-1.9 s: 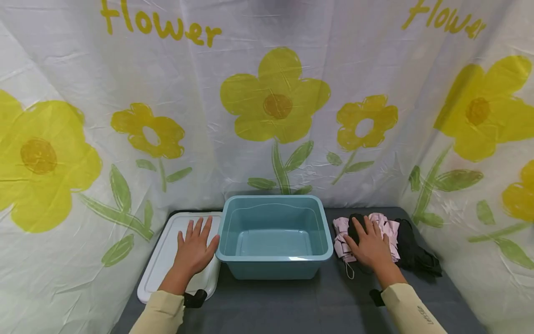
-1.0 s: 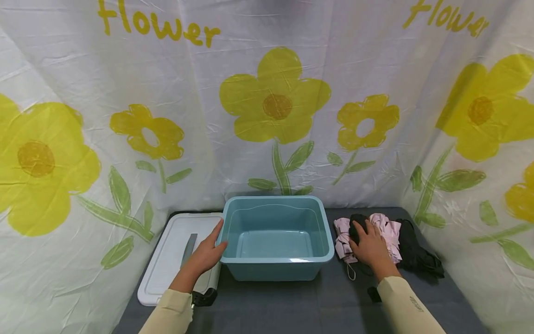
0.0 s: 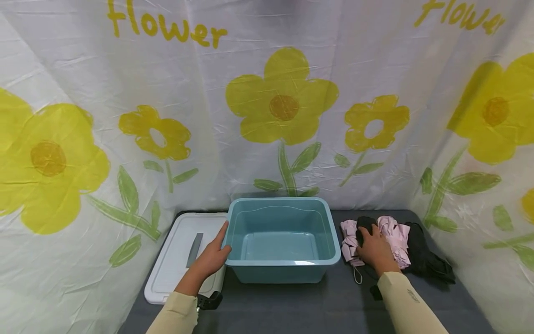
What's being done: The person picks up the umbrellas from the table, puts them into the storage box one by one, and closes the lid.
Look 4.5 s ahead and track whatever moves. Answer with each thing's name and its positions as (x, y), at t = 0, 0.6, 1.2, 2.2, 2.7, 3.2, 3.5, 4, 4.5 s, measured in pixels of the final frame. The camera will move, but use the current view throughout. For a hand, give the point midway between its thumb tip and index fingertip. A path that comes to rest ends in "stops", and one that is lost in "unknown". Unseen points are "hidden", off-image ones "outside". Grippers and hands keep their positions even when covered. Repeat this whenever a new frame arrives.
small black folded umbrella: (369, 239) (368, 239) (368, 238) (363, 228) (354, 219) (340, 211) (330, 210) (310, 212) (294, 215)
right hand: (353, 236) (354, 238) (353, 238) (347, 224) (338, 215) (325, 210) (315, 208) (295, 210) (281, 214)

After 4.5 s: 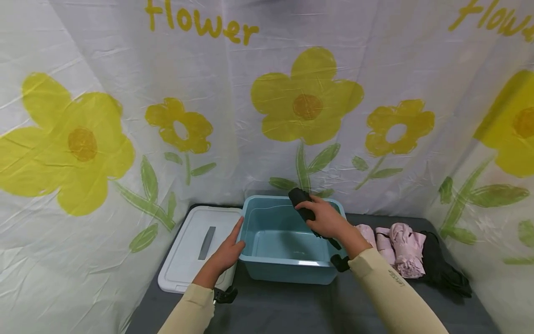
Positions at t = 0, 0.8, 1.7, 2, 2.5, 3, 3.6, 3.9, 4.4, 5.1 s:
small black folded umbrella: (311, 215) (293, 219) (282, 228) (280, 231) (278, 237) (275, 239) (261, 245) stops
right hand: (297, 214) (281, 219) (270, 228) (268, 231) (265, 231) (263, 232) (264, 219) (269, 217) (281, 215) (302, 214)

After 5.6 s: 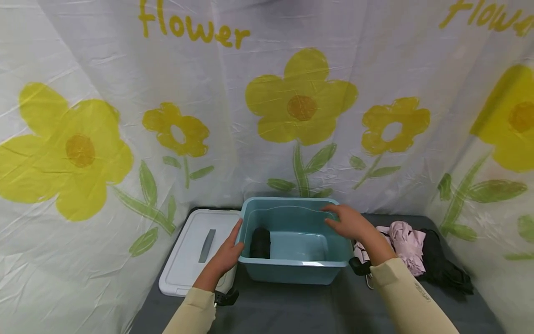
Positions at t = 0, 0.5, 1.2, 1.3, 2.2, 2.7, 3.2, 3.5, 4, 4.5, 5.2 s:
pink folded umbrella: (363, 251) (363, 251) (363, 251) (363, 251) (363, 251) (363, 251) (366, 248) (366, 248) (364, 248) (366, 244) (365, 236)
right hand: (317, 215) (333, 214) (349, 223) (349, 225) (353, 239) (351, 244) (353, 243) (355, 244) (351, 244) (354, 240) (351, 231)

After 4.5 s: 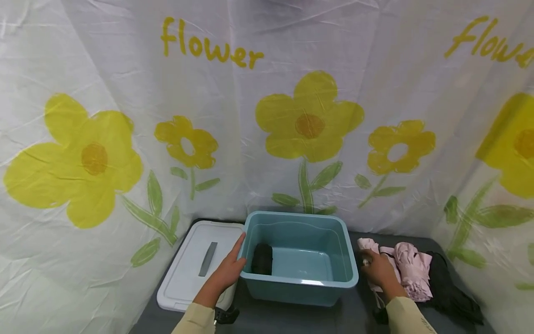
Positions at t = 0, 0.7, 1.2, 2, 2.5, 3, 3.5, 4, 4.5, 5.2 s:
pink folded umbrella: (372, 263) (371, 254) (370, 246) (358, 234) (342, 230) (324, 225) (310, 225) (302, 225) (297, 231) (295, 241)
right hand: (358, 259) (356, 249) (354, 241) (343, 230) (326, 228) (310, 224) (297, 225) (290, 226) (286, 232) (283, 242)

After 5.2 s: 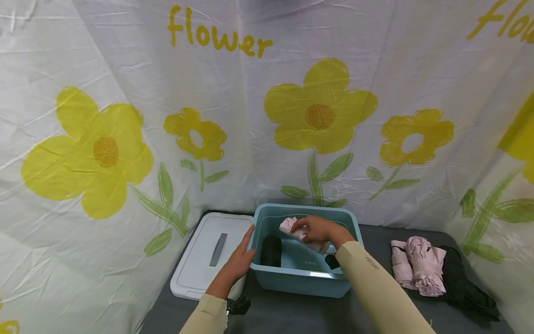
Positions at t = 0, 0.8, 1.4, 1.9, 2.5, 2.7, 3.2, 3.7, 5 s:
pink folded umbrella: (304, 235) (301, 241) (301, 243) (300, 246) (289, 253) stops
right hand: (292, 235) (291, 241) (290, 244) (290, 245) (285, 234) (287, 233) (293, 230) (296, 227) (325, 225)

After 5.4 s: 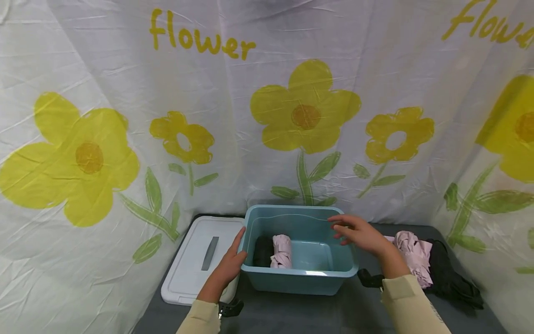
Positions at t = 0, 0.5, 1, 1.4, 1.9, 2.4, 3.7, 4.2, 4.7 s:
right hand: (326, 224) (339, 224) (349, 225) (359, 229) (368, 235) (375, 239) (390, 249) stops

